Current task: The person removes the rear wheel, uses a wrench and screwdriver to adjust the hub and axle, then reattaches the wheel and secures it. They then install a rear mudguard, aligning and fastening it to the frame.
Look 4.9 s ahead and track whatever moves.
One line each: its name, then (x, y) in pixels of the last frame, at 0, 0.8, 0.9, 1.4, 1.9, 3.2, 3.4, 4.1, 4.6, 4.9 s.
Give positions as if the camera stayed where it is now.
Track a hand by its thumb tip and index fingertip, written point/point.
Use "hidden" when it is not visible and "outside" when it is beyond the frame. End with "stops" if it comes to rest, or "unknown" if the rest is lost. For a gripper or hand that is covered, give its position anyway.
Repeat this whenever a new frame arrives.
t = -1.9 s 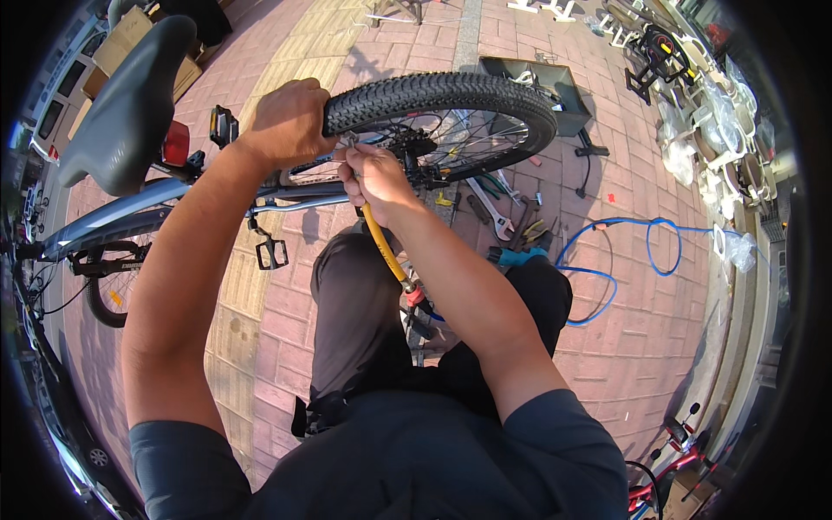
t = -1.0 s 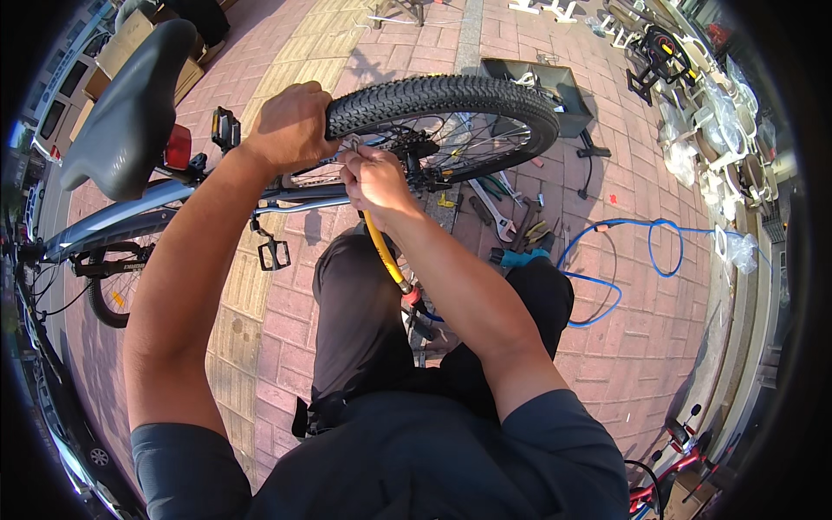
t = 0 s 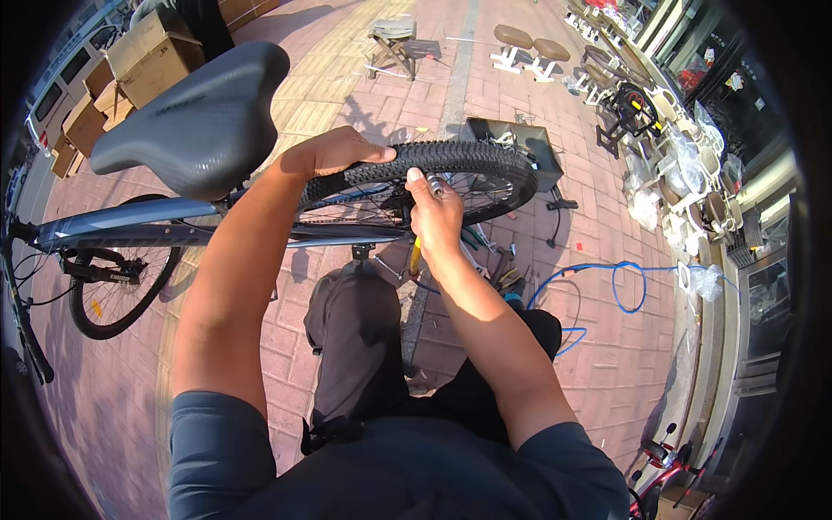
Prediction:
tire inflator with yellow hose: (417, 250) (381, 227) (390, 239) (396, 266) (383, 263) (380, 276) (393, 280) (380, 222) (404, 265) (388, 249)
left hand: (394, 151)/(373, 170) (399, 158)/(398, 166) (399, 157)/(392, 164) (393, 150)/(369, 165) (395, 152)/(366, 163) (398, 150)/(364, 164) (395, 149)/(376, 167) (395, 155)/(392, 170) (396, 152)/(391, 165) (396, 151)/(386, 163)
right hand: (412, 176)/(409, 188) (411, 163)/(409, 175) (407, 170)/(408, 180) (357, 202)/(370, 213) (362, 188)/(360, 198) (367, 194)/(365, 201) (378, 209)/(380, 215) (414, 155)/(411, 169) (400, 188)/(403, 204) (374, 208)/(377, 215)

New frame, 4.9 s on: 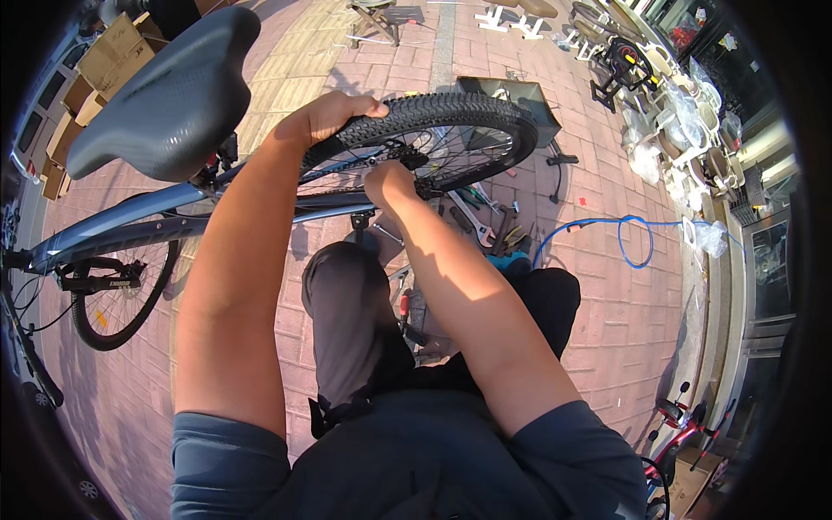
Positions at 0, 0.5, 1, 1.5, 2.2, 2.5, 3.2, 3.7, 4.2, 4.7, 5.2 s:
black rear bicycle wheel: (416, 146) (415, 146) (415, 146) (413, 146) (414, 143) (415, 144) (401, 152) (394, 152) stops
tire inflator with yellow hose: (387, 214) (377, 222) (382, 227) (378, 236) (381, 190) (369, 176) (420, 296) (329, 332) (255, 358) stops
left hand: (386, 110)/(377, 125) (387, 107)/(379, 124) (386, 109)/(377, 124) (384, 108)/(379, 124) (384, 111)/(381, 129) (386, 112)/(384, 127) (333, 137)/(345, 156) (395, 196)/(410, 208) (370, 176)/(379, 177) (346, 161)/(355, 154) (352, 159)/(361, 154)
right hand: (369, 173)/(373, 181) (353, 159)/(351, 170) (362, 156)/(356, 165) (360, 154)/(357, 165) (408, 109)/(404, 128) (407, 107)/(406, 124) (394, 249)/(401, 246) (405, 228)/(402, 218) (396, 169)/(393, 169) (389, 141)/(382, 144) (383, 137)/(380, 149)

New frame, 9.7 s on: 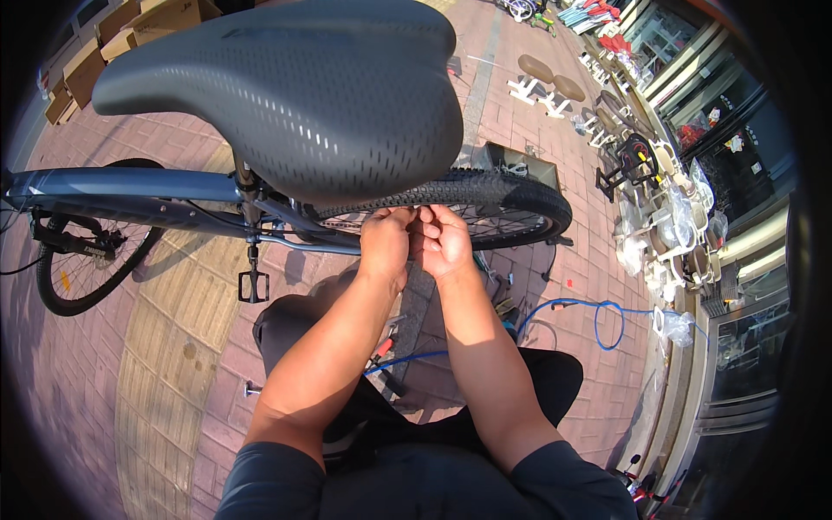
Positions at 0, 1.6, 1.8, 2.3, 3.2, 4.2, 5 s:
black rear bicycle wheel: (439, 209) (439, 209) (439, 209) (439, 209) (434, 211) (452, 233) (452, 233)
left hand: (409, 209)/(419, 210) (411, 208)/(420, 212) (409, 209)/(420, 211) (411, 207)/(419, 210) (330, 221)/(325, 227) (313, 252)/(310, 252) (313, 248)/(308, 249)
right hand: (436, 199)/(426, 204) (427, 195)/(422, 209) (430, 194)/(426, 210) (430, 194)/(426, 207) (523, 213)/(534, 206) (345, 337)/(341, 323) (322, 364)/(321, 354)

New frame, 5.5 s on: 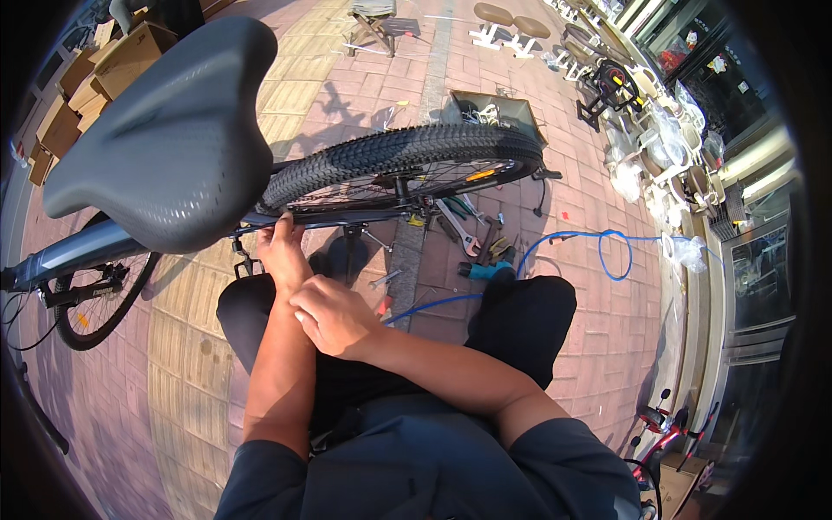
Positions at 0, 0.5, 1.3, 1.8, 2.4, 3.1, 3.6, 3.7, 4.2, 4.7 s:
black rear bicycle wheel: (403, 173) (403, 173) (403, 173) (403, 173) (385, 161) (395, 155) (396, 158) (397, 160) (396, 162) (382, 164)
left hand: (282, 213)/(283, 220) (280, 211)/(283, 219) (286, 206)/(285, 209) (295, 193)/(293, 196) (297, 192)/(295, 193) (376, 183)/(367, 179) (410, 98)/(405, 105) (411, 103)/(407, 110) (412, 117)/(406, 117) (421, 115)/(392, 107)
right hand: (304, 316)/(298, 304) (304, 316)/(299, 303) (307, 308)/(301, 292) (330, 270)/(324, 245) (429, 114)/(435, 111) (420, 111)/(434, 96) (438, 104)/(414, 134) (437, 106)/(420, 133) (437, 109)/(425, 127) (418, 155)/(408, 165)

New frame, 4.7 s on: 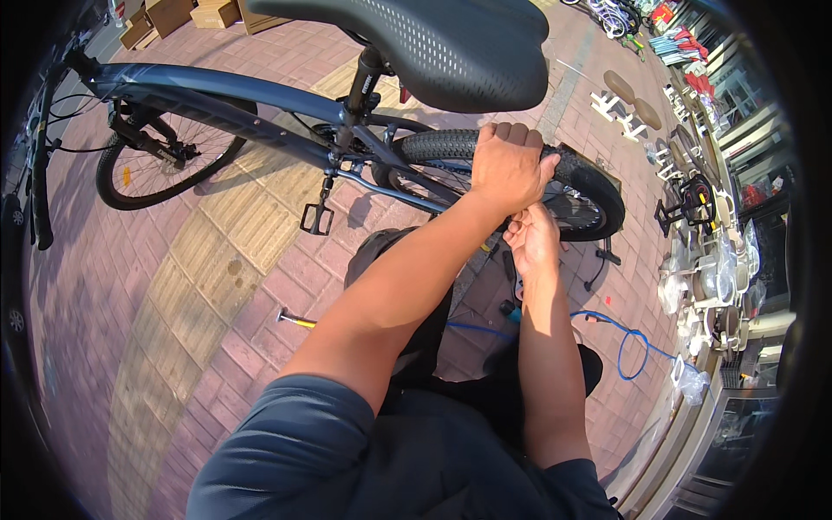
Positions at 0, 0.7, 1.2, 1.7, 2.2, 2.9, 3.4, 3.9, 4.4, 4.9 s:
black rear bicycle wheel: (497, 185) (508, 185) (508, 187) (507, 185) (507, 184) (507, 182) (509, 182) (509, 182) (524, 185) (525, 184)
left hand: (556, 162)/(534, 142) (524, 171)/(527, 131) (517, 179)/(527, 130) (509, 196)/(519, 135) (505, 199)/(515, 136) (504, 199)/(511, 135) (451, 192)/(449, 169) (416, 204)/(415, 200) (535, 178)/(516, 133) (534, 180)/(510, 133)
right hand: (533, 192)/(520, 196) (527, 246)/(522, 249) (505, 265)/(506, 263) (500, 268)/(502, 267) (499, 272)/(502, 269) (494, 271)/(500, 270) (496, 276)/(500, 272) (516, 250)/(520, 242) (587, 212)/(584, 210) (572, 215)/(566, 212)

